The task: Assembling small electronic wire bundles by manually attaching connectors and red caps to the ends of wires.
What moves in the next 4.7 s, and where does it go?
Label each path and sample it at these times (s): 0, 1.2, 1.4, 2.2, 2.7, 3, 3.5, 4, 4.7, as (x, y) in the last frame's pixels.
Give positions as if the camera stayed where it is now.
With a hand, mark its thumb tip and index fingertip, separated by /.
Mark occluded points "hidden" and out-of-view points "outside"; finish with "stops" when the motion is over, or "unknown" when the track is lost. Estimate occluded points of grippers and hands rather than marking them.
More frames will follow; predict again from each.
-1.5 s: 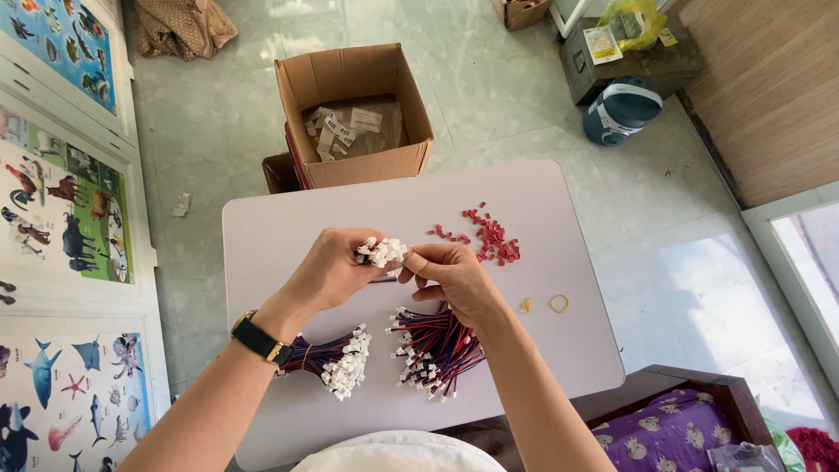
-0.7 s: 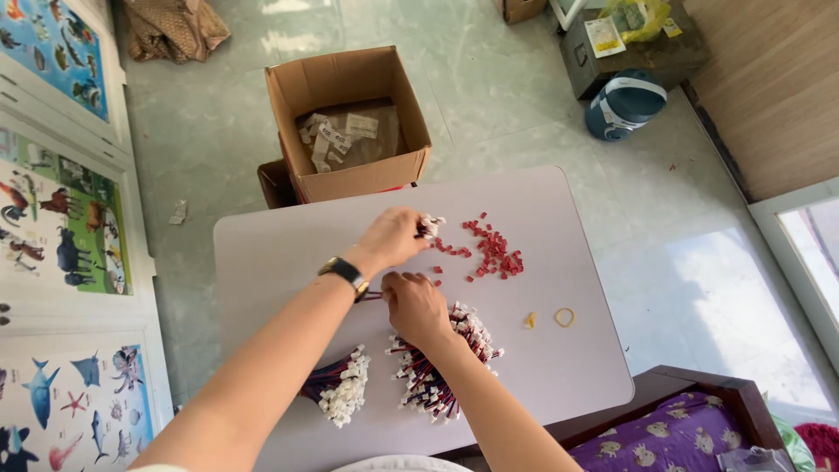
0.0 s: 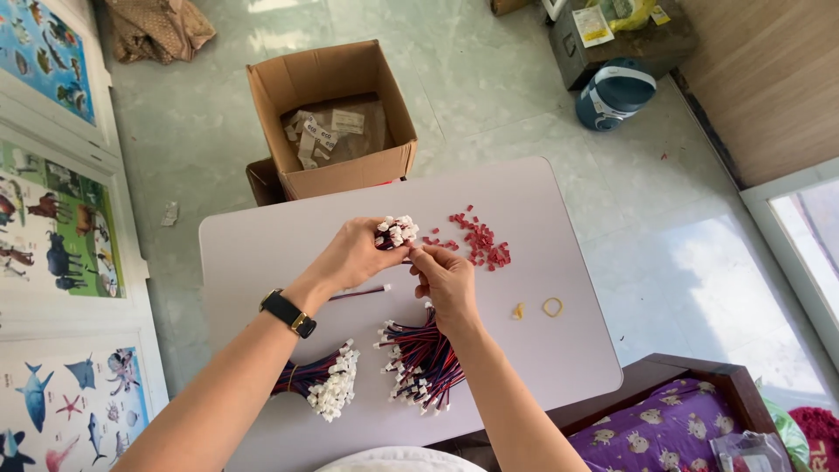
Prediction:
small bunch of wires with white connectors: (393, 233) (382, 254) (380, 251) (416, 240) (413, 233) (430, 266) (408, 244) (404, 289) (387, 299)
single wire with white connectors: (357, 292) (357, 292) (357, 292) (364, 315) (405, 317) (405, 321) (426, 292) (424, 321) hidden
left hand: (413, 253)/(393, 256) (399, 270)/(379, 275) (405, 266)/(379, 272) (420, 260)/(414, 253) (420, 254)/(408, 252) (429, 276)/(427, 270) (429, 265)/(419, 271) (414, 312)/(410, 302) (416, 314)/(391, 330)
right hand: (413, 252)/(411, 253) (410, 257)/(403, 263) (410, 254)/(404, 258) (392, 325)/(384, 317) (425, 303)/(418, 304) (413, 324)/(412, 321) (440, 301)/(434, 293) (428, 305)/(428, 271) (427, 297)/(418, 303)

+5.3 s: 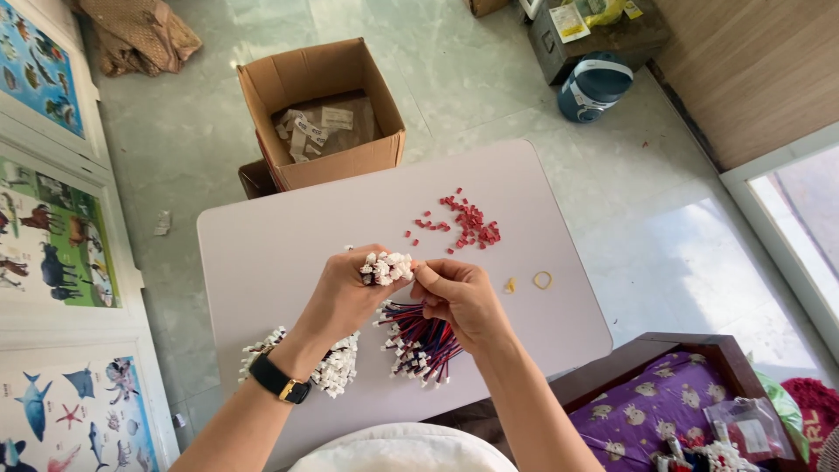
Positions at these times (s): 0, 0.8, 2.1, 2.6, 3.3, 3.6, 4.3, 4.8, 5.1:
small bunch of wires with white connectors: (384, 269) (425, 270) hidden hidden hidden hidden hidden hidden hidden
large bundle of red and blue wires: (422, 338) (433, 324) (469, 315) (548, 356) (601, 363) (580, 359) (602, 364) (627, 290) (611, 282)
yellow rubber band: (541, 279) (541, 279) (541, 279) (541, 279) (541, 279) (541, 279) (541, 279) (537, 270) (569, 252)
left hand: (412, 279)/(395, 294) (437, 284)/(423, 277) (496, 347)/(470, 281) (544, 211)/(542, 186) (639, 395)/(661, 251) (713, 264)/(702, 209) (648, 352)/(666, 329) (532, 284)/(535, 279) (587, 261)/(579, 262)
right hand: (418, 265)/(413, 272) (478, 350)/(468, 346) (450, 308)/(433, 286) (559, 373)/(525, 354) (611, 383)/(542, 351) (608, 408)/(549, 376) (625, 420)/(544, 397) (612, 272)/(609, 280) (580, 276)/(586, 269)

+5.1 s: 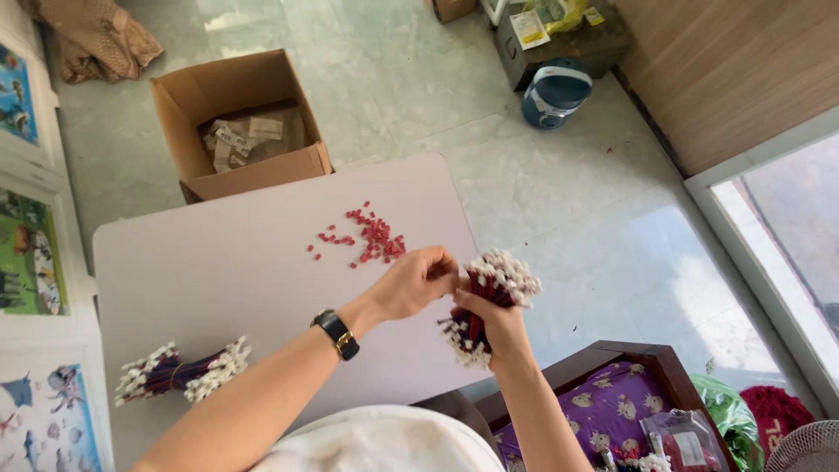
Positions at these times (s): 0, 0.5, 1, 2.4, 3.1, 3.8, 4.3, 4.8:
large bundle of red and blue wires: (489, 304) (410, 286) (402, 290) (365, 269) (286, 286) (181, 264) stops
large bundle of red and blue wires: (181, 374) (181, 374) (181, 374) (181, 374) (181, 374) (206, 390) (335, 324) (356, 321)
yellow rubber band: (452, 271) (351, 248) (363, 208) hidden hidden (181, 264) stops
yellow rubber band: (176, 375) (176, 375) (176, 375) (176, 375) hidden hidden (348, 309) (362, 306)
left hand: (460, 283)/(453, 283) (357, 245)/(337, 244) (410, 305)/(384, 189) (403, 318)/(348, 205) (281, 282)/(286, 263) (185, 398)/(213, 373) (315, 308)/(314, 296) (342, 307)/(334, 310)
right hand: (454, 298)/(463, 290) (380, 285)/(392, 270) (376, 310)/(377, 286) (391, 292)/(394, 274) (395, 240)/(393, 232) (422, 297)/(415, 286) (354, 324)/(348, 303) (365, 333)/(351, 295)

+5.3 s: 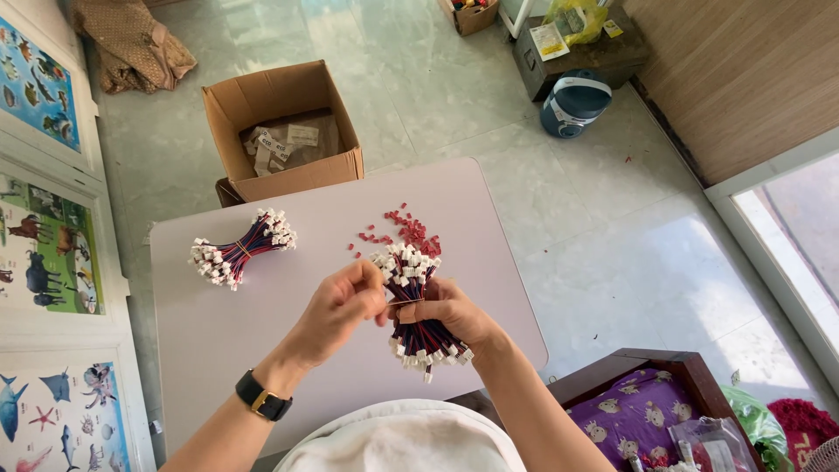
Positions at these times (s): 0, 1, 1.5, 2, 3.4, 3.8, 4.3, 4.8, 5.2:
large bundle of red and blue wires: (244, 248) (244, 248) (244, 248) (244, 248) (244, 248) (244, 248) (244, 248) (237, 247) (206, 243)
large bundle of red and blue wires: (418, 311) (432, 307) (442, 311) (445, 306) (394, 346) stops
yellow rubber band: (400, 302) (391, 288) (403, 293) (402, 286) hidden (261, 318) stops
single wire with white connectors: hidden hidden hidden hidden hidden (417, 306) (429, 309) (423, 303) (416, 273)
pile of small red caps: (412, 232) (412, 232) (412, 232) (412, 232) (412, 232) (423, 228) (368, 236) stops
left hand: (386, 301)/(379, 305) (341, 265)/(361, 260) (370, 270)/(379, 265) (396, 289)/(396, 270) (320, 295)/(323, 285) (429, 284)/(445, 237) (347, 252)/(350, 244) (304, 248)/(295, 213) (234, 237)/(191, 216)
right hand: (402, 320)/(396, 298) (425, 307)/(409, 281) (442, 289)/(439, 300) (441, 287)/(427, 279) (408, 378)/(388, 319) (424, 310)/(422, 297) (446, 317)/(447, 308) (441, 301)/(435, 292) (436, 301)/(436, 285)

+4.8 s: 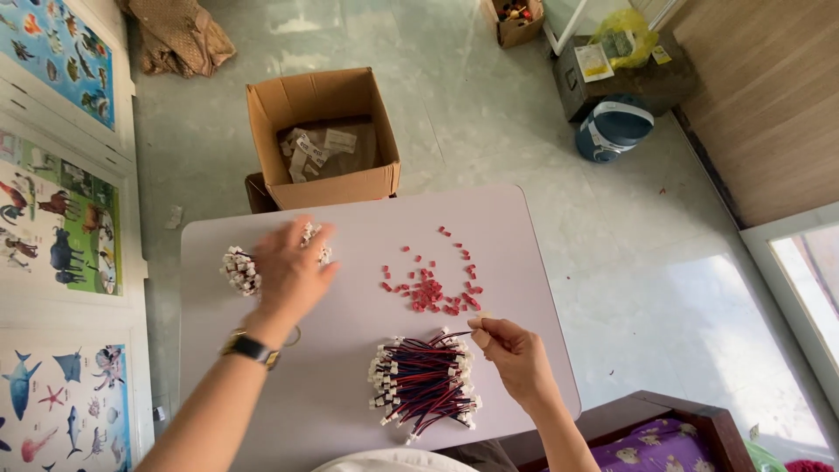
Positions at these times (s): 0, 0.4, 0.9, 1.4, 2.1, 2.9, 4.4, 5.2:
large bundle of red and blue wires: (273, 260) (239, 250) (228, 254) stops
single wire with white connectors: (456, 333) (453, 302) (457, 309) (438, 293) (418, 290) (379, 240) (408, 299) (398, 298)
left hand: (336, 263)/(332, 227) (266, 244)/(224, 219) (381, 262)/(377, 263) (435, 294)/(442, 296) (431, 302)/(438, 299) (395, 254)/(392, 243) (439, 307)/(440, 300) (430, 298)/(431, 296)
right hand: (476, 333)/(469, 322) (473, 334)/(473, 317) (479, 312)/(479, 306) (444, 290)/(441, 289) (440, 290)/(433, 297) (430, 290)/(430, 286) (444, 297)/(442, 304) (438, 287)/(436, 294)

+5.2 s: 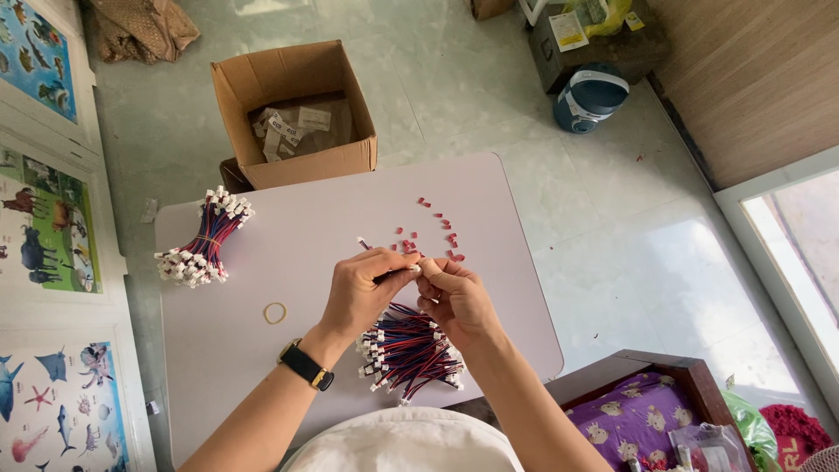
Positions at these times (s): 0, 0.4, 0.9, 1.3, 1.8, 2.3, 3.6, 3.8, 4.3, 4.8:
single wire with white connectors: (387, 273) (386, 272) (387, 261) (366, 249) (369, 242) (401, 274) (398, 275) (394, 272) (369, 244) (391, 267)
single wire with white connectors: hidden hidden hidden hidden (422, 314) (425, 281) (423, 275) (413, 272) (373, 243) (407, 264)
left hand: (419, 272)/(420, 269) (418, 272)/(421, 267) (411, 267)/(417, 267) (375, 255)/(378, 262) (371, 253)/(368, 246) (426, 285)/(427, 279) (426, 281)/(432, 270) (417, 275)/(426, 266) (372, 252)/(369, 251) (414, 276)/(419, 267)
right hand: (427, 262)/(426, 269) (427, 258)/(429, 268) (424, 258)/(426, 271) (430, 305)/(428, 292) (434, 325)/(434, 320) (434, 284)/(428, 283) (435, 267)/(432, 277) (424, 272)/(424, 286) (439, 308)/(442, 303) (425, 277)/(428, 273)

